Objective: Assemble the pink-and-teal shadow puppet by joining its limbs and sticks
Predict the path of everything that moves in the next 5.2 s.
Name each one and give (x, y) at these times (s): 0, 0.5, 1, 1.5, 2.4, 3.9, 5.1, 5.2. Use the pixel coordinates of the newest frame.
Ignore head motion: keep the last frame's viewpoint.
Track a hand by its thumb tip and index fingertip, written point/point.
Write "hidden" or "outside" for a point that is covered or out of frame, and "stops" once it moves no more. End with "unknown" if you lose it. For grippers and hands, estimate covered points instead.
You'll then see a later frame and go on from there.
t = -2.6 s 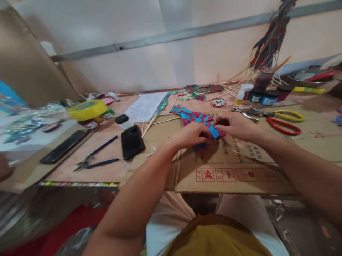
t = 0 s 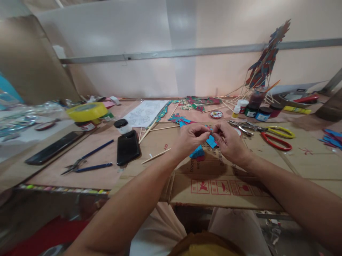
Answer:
left hand: (209, 134)/(210, 137) (210, 133)/(211, 136) (209, 137)/(206, 137) (210, 140)/(202, 142) (208, 136)/(210, 140) (211, 132)/(210, 135) (210, 135)/(210, 137) (209, 135)/(210, 138)

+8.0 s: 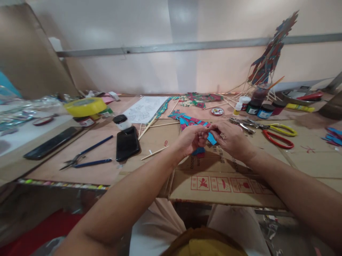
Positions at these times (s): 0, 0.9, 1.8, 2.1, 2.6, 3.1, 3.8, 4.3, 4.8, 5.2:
pink-and-teal shadow puppet with control sticks: (198, 124) (197, 126) (196, 126) (197, 126) (196, 126) (196, 126) (196, 126) (197, 127) (198, 132) (197, 130)
left hand: (209, 131)/(206, 133) (211, 128)/(210, 131) (212, 129)/(212, 132) (209, 132)/(209, 133) (210, 129)/(210, 131) (212, 129)/(210, 131) (211, 130)/(211, 132) (212, 127)/(210, 130) (190, 117)/(190, 120) (188, 129)/(186, 134)
right hand: (211, 133)/(208, 134) (211, 129)/(211, 128) (214, 132)/(216, 132) (213, 133)/(215, 135) (211, 133)/(212, 133) (213, 133)/(213, 133) (213, 131)/(214, 133) (214, 129)/(216, 130) (221, 123)/(222, 123) (220, 127)/(221, 127)

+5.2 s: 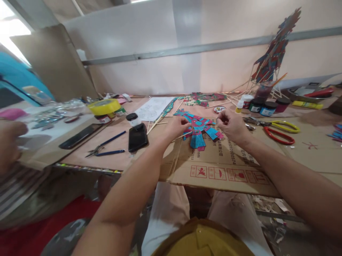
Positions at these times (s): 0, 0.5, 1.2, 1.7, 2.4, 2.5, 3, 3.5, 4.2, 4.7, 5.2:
pink-and-teal shadow puppet with control sticks: (198, 126) (198, 125) (197, 125) (198, 125) (196, 124) (196, 124) (197, 123) (197, 123) (195, 119) (193, 117) (192, 117)
left hand: (190, 125)/(188, 130) (178, 136)/(179, 137) (185, 130)/(184, 131) (190, 134)/(188, 129) (187, 134)/(189, 133) (187, 133)/(189, 131) (192, 134)/(192, 127) (192, 137)/(195, 130) (195, 126)/(197, 125) (195, 124)/(197, 124) (195, 123)/(197, 124)
right hand: (219, 122)/(219, 123) (217, 124)/(218, 125) (214, 129)/(214, 129) (210, 133)/(210, 134) (202, 137)/(201, 137) (203, 137)/(202, 137) (202, 138)/(200, 138) (202, 138)/(200, 138) (202, 130)/(202, 131) (195, 124)/(198, 126) (196, 123)/(198, 126)

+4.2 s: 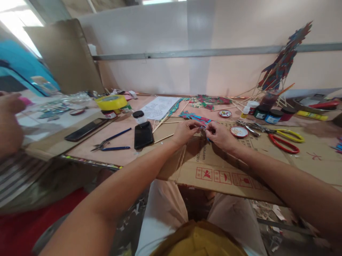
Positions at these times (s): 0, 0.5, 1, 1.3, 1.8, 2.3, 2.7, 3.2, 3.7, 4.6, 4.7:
right hand: (208, 133)/(208, 134) (202, 127)/(204, 129) (203, 126)/(204, 129) (204, 127)/(205, 129) (206, 127)/(207, 129) (204, 128)/(206, 130) (204, 130)/(204, 132) (205, 131)/(206, 132) (205, 127)/(207, 129) stops

